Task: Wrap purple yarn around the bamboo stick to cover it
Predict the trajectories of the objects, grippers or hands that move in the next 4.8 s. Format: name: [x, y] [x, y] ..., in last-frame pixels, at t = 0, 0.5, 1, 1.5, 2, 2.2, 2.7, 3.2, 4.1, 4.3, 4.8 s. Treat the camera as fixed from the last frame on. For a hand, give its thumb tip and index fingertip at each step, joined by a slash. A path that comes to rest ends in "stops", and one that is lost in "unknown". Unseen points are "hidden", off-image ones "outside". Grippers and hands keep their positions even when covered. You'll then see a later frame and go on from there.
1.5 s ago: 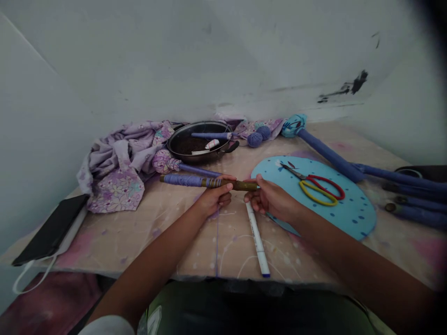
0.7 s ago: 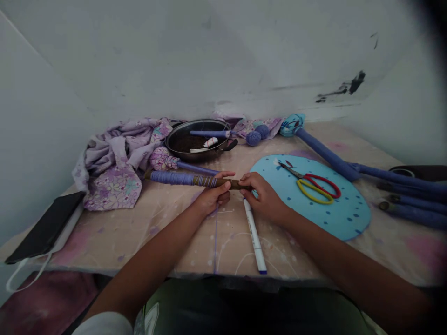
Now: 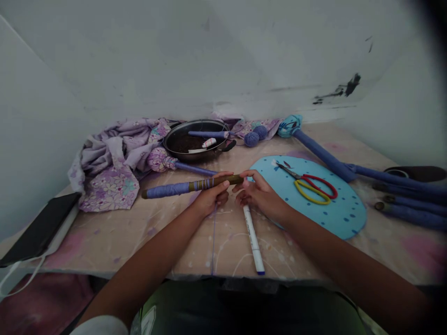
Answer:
bamboo stick wrapped in purple yarn: [195, 186] [202, 174] [195, 181] [195, 180] [196, 179] [198, 178] [201, 175] [202, 173] [193, 169] [194, 168] [209, 174]
white marker pen: [254, 239] [254, 239] [259, 252] [261, 259] [261, 259] [261, 259] [261, 259] [261, 259] [262, 262] [276, 240] [312, 191]
left hand: [230, 184]/[231, 177] [231, 187]/[231, 183] [234, 189]/[234, 185] [233, 185]/[227, 181] [230, 183]/[223, 179] [227, 181]/[220, 180] [221, 177]/[210, 185] [216, 175]/[205, 182] [200, 167]/[189, 176] [199, 166]/[189, 178] [215, 175]/[209, 175]
right hand: [243, 182]/[241, 180] [237, 187]/[237, 188] [240, 180]/[237, 190] [235, 192]/[235, 184] [237, 190]/[235, 183] [239, 188]/[237, 183] [242, 187]/[240, 183] [245, 186]/[244, 182] [239, 220]/[246, 210] [250, 209]/[245, 208] [251, 174]/[248, 186]

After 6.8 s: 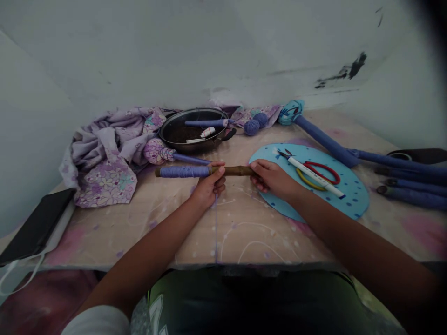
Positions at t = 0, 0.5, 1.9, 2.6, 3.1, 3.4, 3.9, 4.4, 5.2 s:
bamboo stick wrapped in purple yarn: [206, 171] [203, 172] [205, 163] [211, 165] [203, 165] [209, 166] [210, 168] [211, 162] [205, 169]
left hand: [226, 168]/[223, 166] [226, 167]/[222, 167] [220, 162]/[215, 164] [219, 156]/[219, 169] [220, 158]/[222, 169] [226, 163]/[225, 169] [232, 171]/[227, 173] [233, 169]/[229, 168] [232, 173]/[228, 169]
right hand: [251, 162]/[250, 169] [248, 166]/[251, 169] [252, 159]/[250, 163] [249, 162]/[250, 167] [245, 164]/[243, 173] [245, 178]/[246, 170] [245, 179]/[247, 168] [240, 178]/[241, 174] [245, 169]/[241, 169]

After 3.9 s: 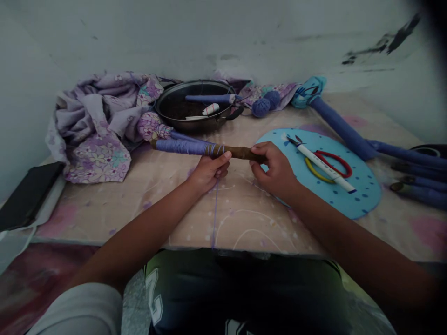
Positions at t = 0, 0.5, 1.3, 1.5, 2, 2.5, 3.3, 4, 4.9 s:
bamboo stick wrapped in purple yarn: [210, 149] [212, 143] [205, 150] [203, 151] [200, 154] [198, 156] [201, 151] [196, 160] [196, 156]
right hand: [248, 164]/[252, 152] [243, 162]/[244, 159] [250, 153]/[245, 153] [250, 154]/[246, 163] [252, 149]/[241, 164] [249, 154]/[246, 159] [245, 167]/[243, 167] [244, 165]/[244, 163] [247, 152]/[246, 164]

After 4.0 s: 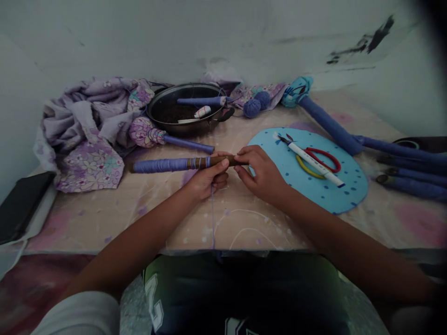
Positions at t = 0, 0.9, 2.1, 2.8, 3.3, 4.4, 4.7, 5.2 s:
bamboo stick wrapped in purple yarn: [189, 164] [189, 159] [192, 158] [191, 158] [188, 158] [189, 157] [187, 150] [187, 154]
right hand: [236, 166]/[236, 164] [238, 154]/[238, 165] [241, 152]/[239, 166] [241, 152]/[244, 161] [239, 159]/[237, 172] [239, 158]/[240, 162] [232, 168]/[235, 169] [233, 170]/[237, 165]

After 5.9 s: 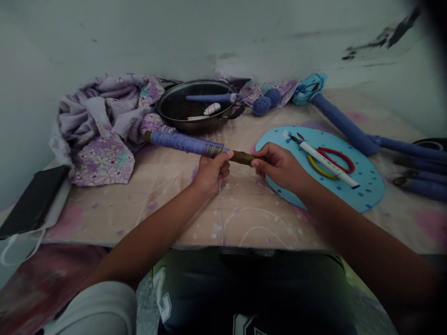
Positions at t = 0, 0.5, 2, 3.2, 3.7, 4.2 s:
bamboo stick wrapped in purple yarn: [204, 148] [208, 147] [207, 154] [204, 154] [209, 159] [206, 155]
left hand: [234, 153]/[222, 161] [226, 150]/[213, 158] [229, 143]/[226, 158] [235, 149]/[224, 157] [241, 153]/[232, 155] [240, 153]/[229, 160]
right hand: [251, 162]/[254, 160] [256, 160]/[260, 158] [250, 161]/[257, 160] [251, 155]/[255, 156] [262, 144]/[259, 151] [256, 147]/[251, 154]

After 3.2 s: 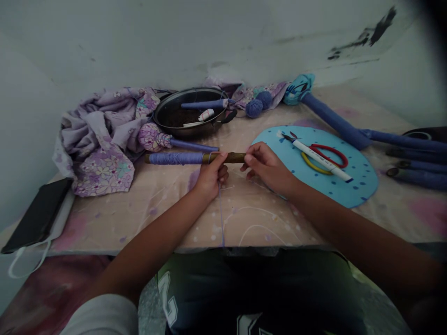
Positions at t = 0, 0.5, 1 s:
right hand: [244, 156]/[249, 157] [254, 145]/[252, 152] [248, 148]/[245, 156]

